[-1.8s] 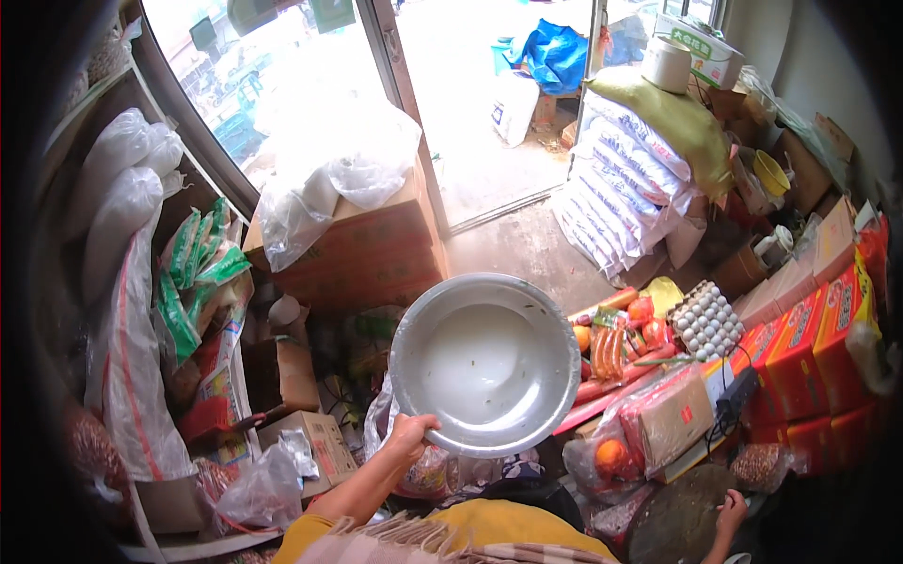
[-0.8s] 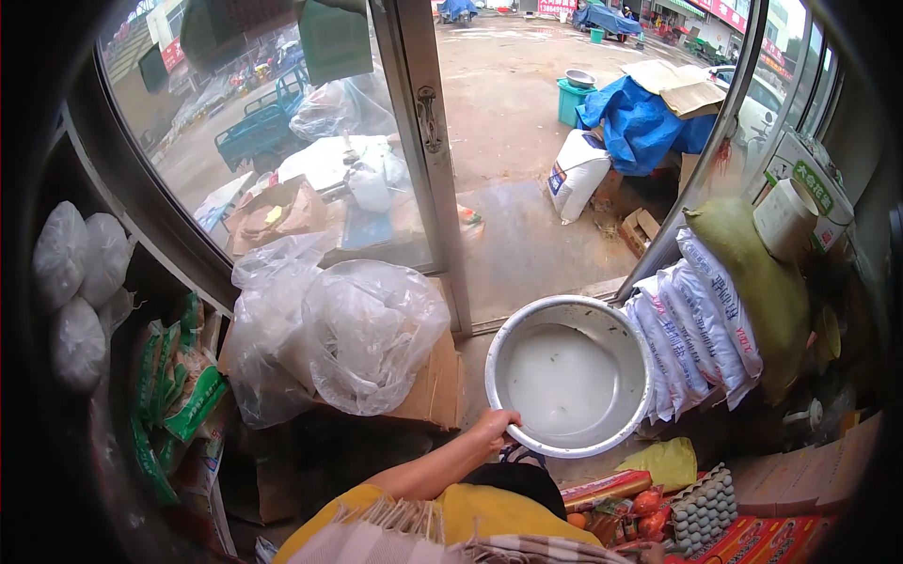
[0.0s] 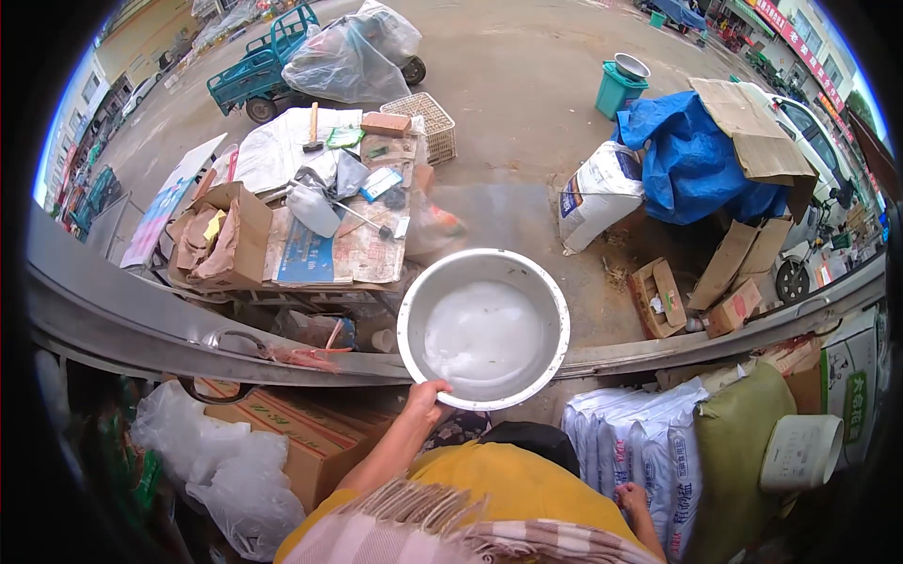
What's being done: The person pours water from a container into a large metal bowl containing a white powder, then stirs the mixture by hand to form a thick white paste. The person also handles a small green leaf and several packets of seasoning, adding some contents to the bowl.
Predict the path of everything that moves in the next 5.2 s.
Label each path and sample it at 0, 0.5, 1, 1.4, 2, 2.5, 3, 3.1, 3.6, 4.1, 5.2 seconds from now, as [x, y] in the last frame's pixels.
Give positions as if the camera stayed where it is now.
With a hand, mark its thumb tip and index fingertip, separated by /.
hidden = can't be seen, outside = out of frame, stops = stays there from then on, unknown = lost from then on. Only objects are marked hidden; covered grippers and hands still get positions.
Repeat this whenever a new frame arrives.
large metal bowl: [483, 330] [427, 236] [418, 217] [394, 178] [379, 177] [376, 164] [377, 164] [375, 165] [380, 169] [417, 199] [391, 164]
green and white powder packet: [343, 137] [343, 137] [343, 137] [343, 137] [350, 135] [344, 130] [372, 118] [374, 120] [376, 122] [346, 139] [347, 132]
left hand: [449, 388]/[447, 374] [423, 288]/[414, 284] [433, 249]/[423, 254] [409, 202]/[400, 209] [393, 186]/[383, 198] [392, 172]/[388, 179] [394, 174]/[390, 182] [393, 177]/[390, 184] [400, 179]/[396, 186] [451, 188]/[444, 202] [416, 172]/[411, 180]
right hand: [617, 491]/[616, 491] [645, 372]/[645, 373] [605, 203]/[601, 203] [552, 158]/[550, 161] [373, 128]/[367, 126] [351, 123]/[354, 123] [379, 106]/[376, 107] [379, 109]/[376, 110] [377, 112]/[377, 115] [351, 129]/[349, 129] [397, 155]/[397, 158]

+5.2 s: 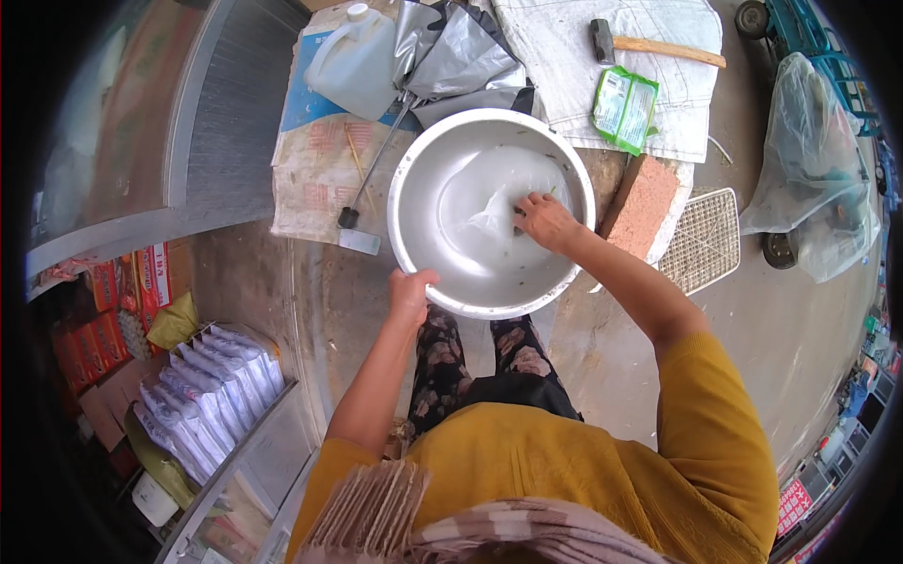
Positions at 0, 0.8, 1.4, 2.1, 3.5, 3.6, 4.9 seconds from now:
large metal bowl: [491, 213] [510, 200] [522, 194] stops
green scouring pad: [521, 219] [524, 275] [552, 260] [560, 250] [541, 255] [527, 258] [490, 265]
left hand: [436, 276]/[431, 260] [435, 200]/[461, 207] [442, 181]/[461, 195] [459, 241]/[455, 229] [458, 234]/[457, 227] stops
right hand: [529, 225]/[526, 222] [530, 294]/[522, 277] [560, 277]/[560, 270] [567, 275]/[558, 250] [537, 280]/[536, 252] [513, 286]/[512, 256] [501, 285]/[500, 271]

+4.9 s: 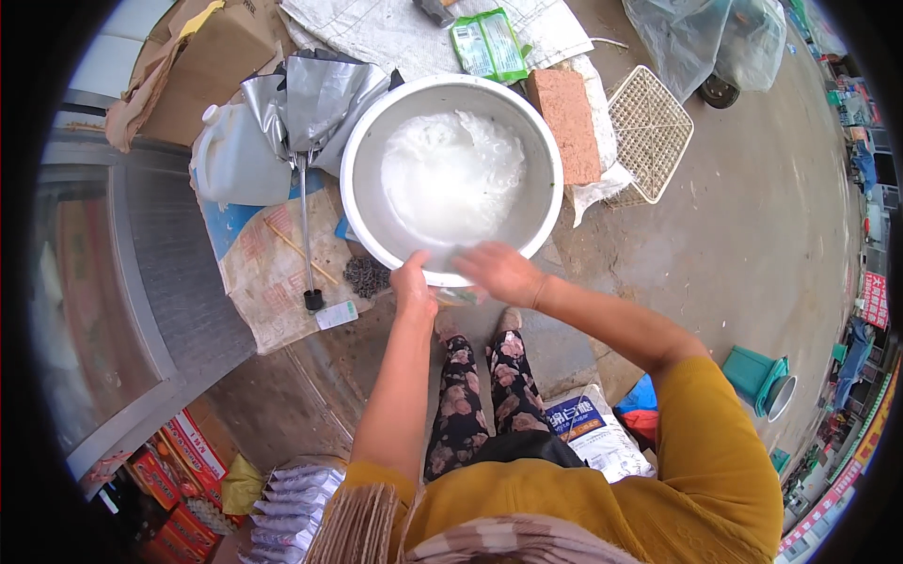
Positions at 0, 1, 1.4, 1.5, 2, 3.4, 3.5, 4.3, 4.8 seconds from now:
large metal bowl: [451, 180] [444, 180] [446, 179] [442, 180] [442, 179] [455, 181] [451, 182] [548, 307] [837, 309]
green scouring pad: [460, 261] [504, 172] [448, 230] [432, 247] [445, 252] [459, 111] [409, 124] [749, 252] [826, 316]
left hand: [417, 247]/[414, 244] [405, 251]/[400, 246] [392, 235]/[396, 240] [387, 234]/[390, 239] [383, 232]/[383, 234] [403, 254]/[401, 248] [405, 254]/[405, 245] [501, 367]/[484, 337] [845, 286]/[840, 278]
right hand: [478, 271]/[468, 258] [523, 200]/[508, 184] [406, 261]/[411, 247] [443, 277]/[441, 259] [474, 276]/[459, 254] [452, 143]/[448, 131] [414, 153]/[408, 135] [541, 394]/[543, 388] [821, 319]/[823, 316]

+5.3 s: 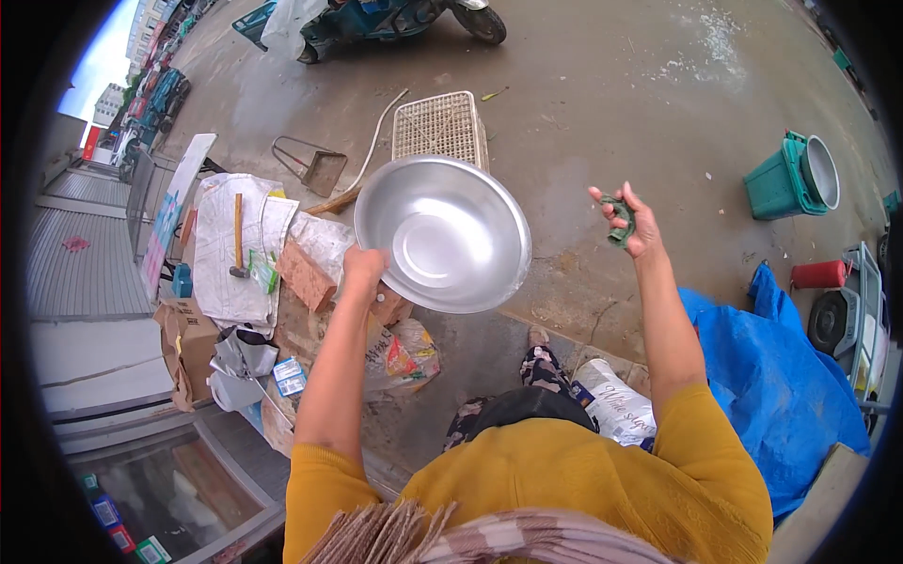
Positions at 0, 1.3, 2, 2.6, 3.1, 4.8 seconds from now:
large metal bowl: [442, 234] [411, 118] [332, 432] [309, 413] [279, 323] [244, 390]
green scouring pad: [619, 221] [468, 224] [554, 270] [607, 226] [648, 189] outside
left hand: [383, 257]/[380, 248] [334, 202]/[330, 184] [353, 476]/[348, 470] [329, 451]/[327, 450] [301, 357]/[300, 358] outside
right hand: [624, 188]/[617, 198] [491, 208]/[472, 198] [541, 248]/[539, 247] [684, 166]/[682, 194] [640, 151]/[642, 159] [291, 442]/[300, 439]

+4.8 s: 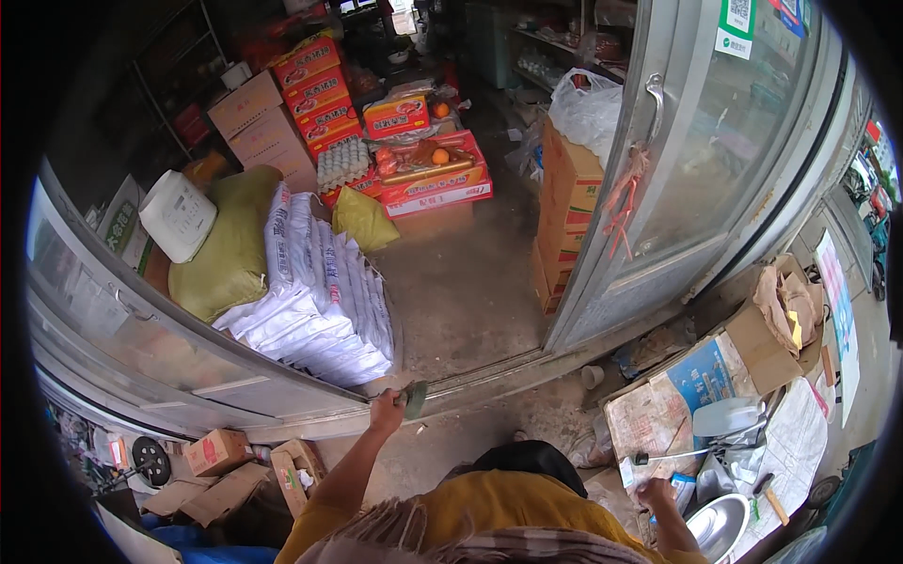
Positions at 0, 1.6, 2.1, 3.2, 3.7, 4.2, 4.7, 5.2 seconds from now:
green scouring pad: [413, 399] hidden [583, 152] [491, 56] [469, 50] [404, 64] [458, 69] [447, 74]
left hand: [401, 401]/[395, 396] [433, 67]/[430, 49] [448, 90]/[448, 90] [434, 72]/[433, 70] [447, 77]/[446, 78] [494, 85]/[493, 87] [517, 62]/[518, 65] [513, 59]/[515, 61]
right hand: [645, 467]/[636, 469] [518, 122]/[517, 119] [585, 146]/[590, 148] [493, 53]/[492, 55] [470, 49]/[470, 52] [403, 63]/[403, 66] [453, 72]/[454, 72] [442, 79]/[443, 80]

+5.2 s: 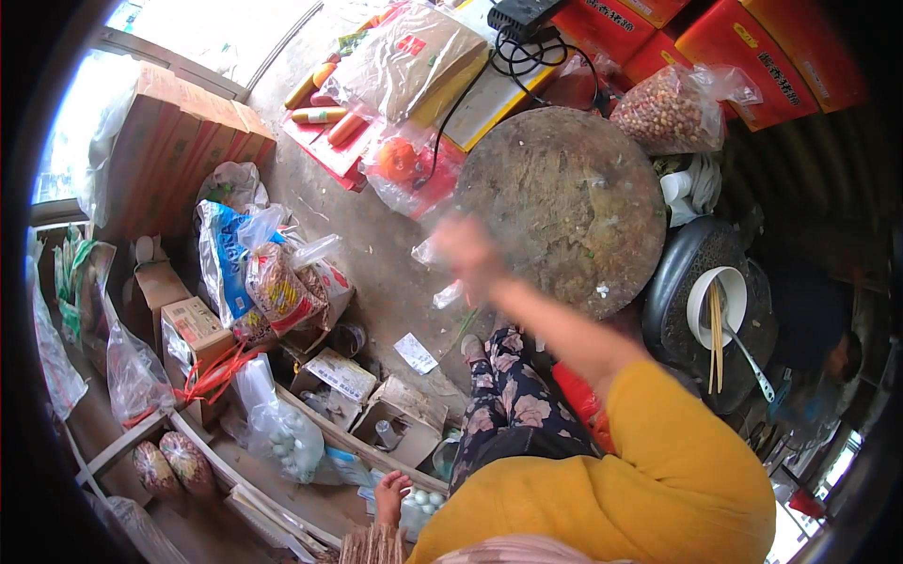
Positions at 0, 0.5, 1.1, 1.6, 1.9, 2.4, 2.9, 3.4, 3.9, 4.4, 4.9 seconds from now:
green scouring pad: [453, 263] [490, 237] [490, 218] [491, 202] [478, 259] [464, 245] [561, 342] [496, 323] [434, 303] [462, 277] [487, 253]
left hand: [400, 477]/[398, 472] [405, 481]/[404, 476] [396, 477]/[395, 471] [390, 468]/[390, 462] [396, 466]/[395, 460] [392, 472]/[391, 466] [391, 455]/[390, 449] [382, 444]/[380, 437] [377, 445]/[375, 438] [339, 438]/[338, 432] [228, 340]/[233, 334]
right hand: [463, 243]/[447, 231] [501, 250]/[485, 232] [494, 309]/[481, 292] [493, 194]/[500, 164] [491, 275]/[487, 246] [485, 245]/[470, 222] [581, 324]/[563, 317] [517, 310]/[494, 294] [456, 281]/[434, 272] [488, 299]/[464, 291] [488, 254]/[487, 238]

